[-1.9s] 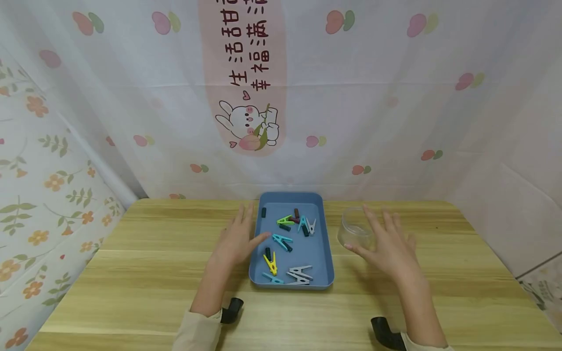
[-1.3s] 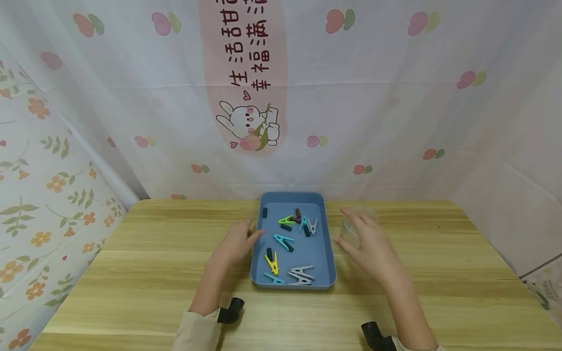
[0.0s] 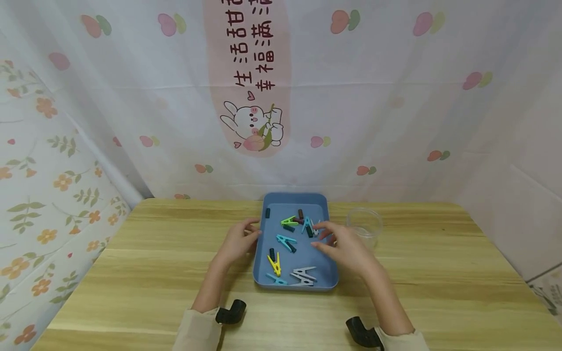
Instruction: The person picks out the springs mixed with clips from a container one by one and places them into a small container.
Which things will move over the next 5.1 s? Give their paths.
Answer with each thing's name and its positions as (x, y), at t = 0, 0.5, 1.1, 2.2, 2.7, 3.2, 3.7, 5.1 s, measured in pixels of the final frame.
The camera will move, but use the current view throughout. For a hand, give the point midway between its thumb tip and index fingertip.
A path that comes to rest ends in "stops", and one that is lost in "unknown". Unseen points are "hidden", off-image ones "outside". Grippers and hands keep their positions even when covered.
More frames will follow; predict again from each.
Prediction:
small dark green spring: (292, 249) (292, 249) (292, 249) (294, 247) (294, 244) (298, 236) (304, 232) (324, 222)
right hand: (316, 238) (308, 242) (301, 245) (298, 251) (299, 248) (303, 242) (313, 237) (332, 227)

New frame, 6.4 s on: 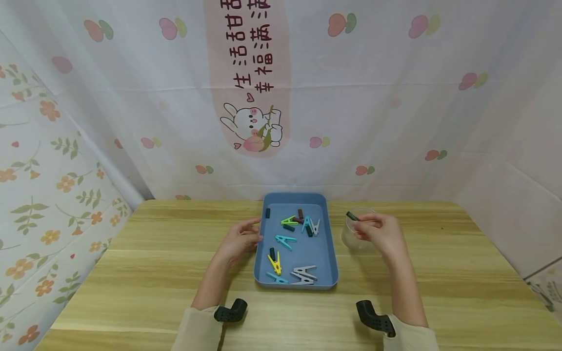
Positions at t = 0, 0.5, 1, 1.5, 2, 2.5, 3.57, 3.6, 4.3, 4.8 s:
small dark green spring: (351, 216) (358, 217) (363, 218) (364, 220) (365, 222) (365, 221) (354, 235) stops
right hand: (359, 221) (365, 222) (370, 224) (372, 226) (373, 228) (372, 226) (375, 222) (375, 222) (369, 218) (355, 217)

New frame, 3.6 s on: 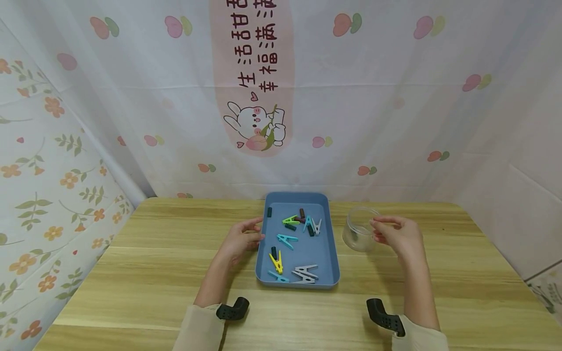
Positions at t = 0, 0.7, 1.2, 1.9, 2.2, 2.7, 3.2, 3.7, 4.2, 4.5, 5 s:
right hand: (377, 222) (371, 218) (357, 217) (333, 221) (328, 223) (319, 229) stops

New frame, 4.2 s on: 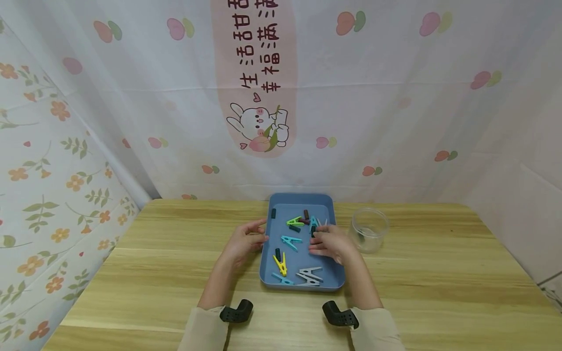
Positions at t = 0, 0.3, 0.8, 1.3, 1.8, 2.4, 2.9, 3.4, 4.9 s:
right hand: (319, 233) (321, 231) (320, 231) (320, 222) (321, 222) (320, 225) (314, 228) (308, 232) (309, 222)

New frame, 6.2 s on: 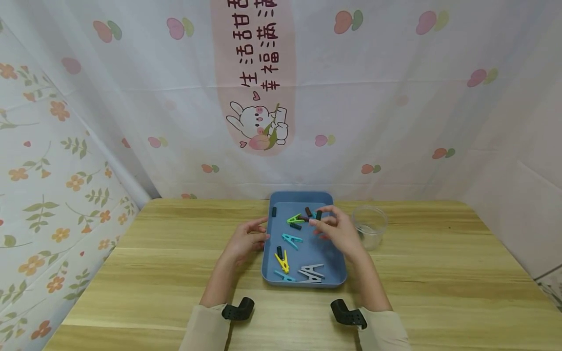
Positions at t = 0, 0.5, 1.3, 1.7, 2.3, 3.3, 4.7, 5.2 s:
small dark green spring: (319, 215) (324, 213) (335, 210) (342, 207) (355, 206) (369, 207) (379, 214) (379, 216)
right hand: (317, 216) (322, 214) (333, 209) (341, 207) (354, 206) (367, 207) (378, 213) (377, 216)

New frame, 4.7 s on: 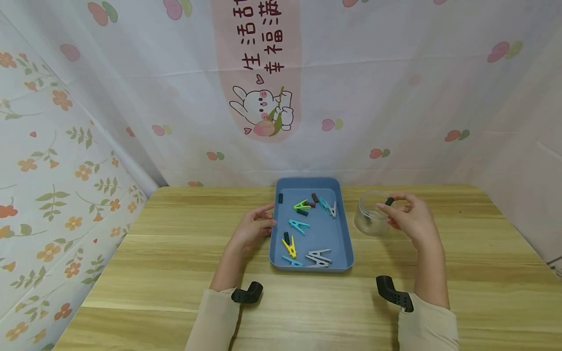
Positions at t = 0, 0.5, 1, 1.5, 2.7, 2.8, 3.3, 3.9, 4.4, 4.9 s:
small dark green spring: (389, 202) (389, 204) (387, 204) (386, 204) (365, 209) stops
right hand: (388, 201) (387, 203) (386, 203) (386, 203) (368, 195) (363, 196) (344, 202) (332, 207) (322, 210) (312, 217)

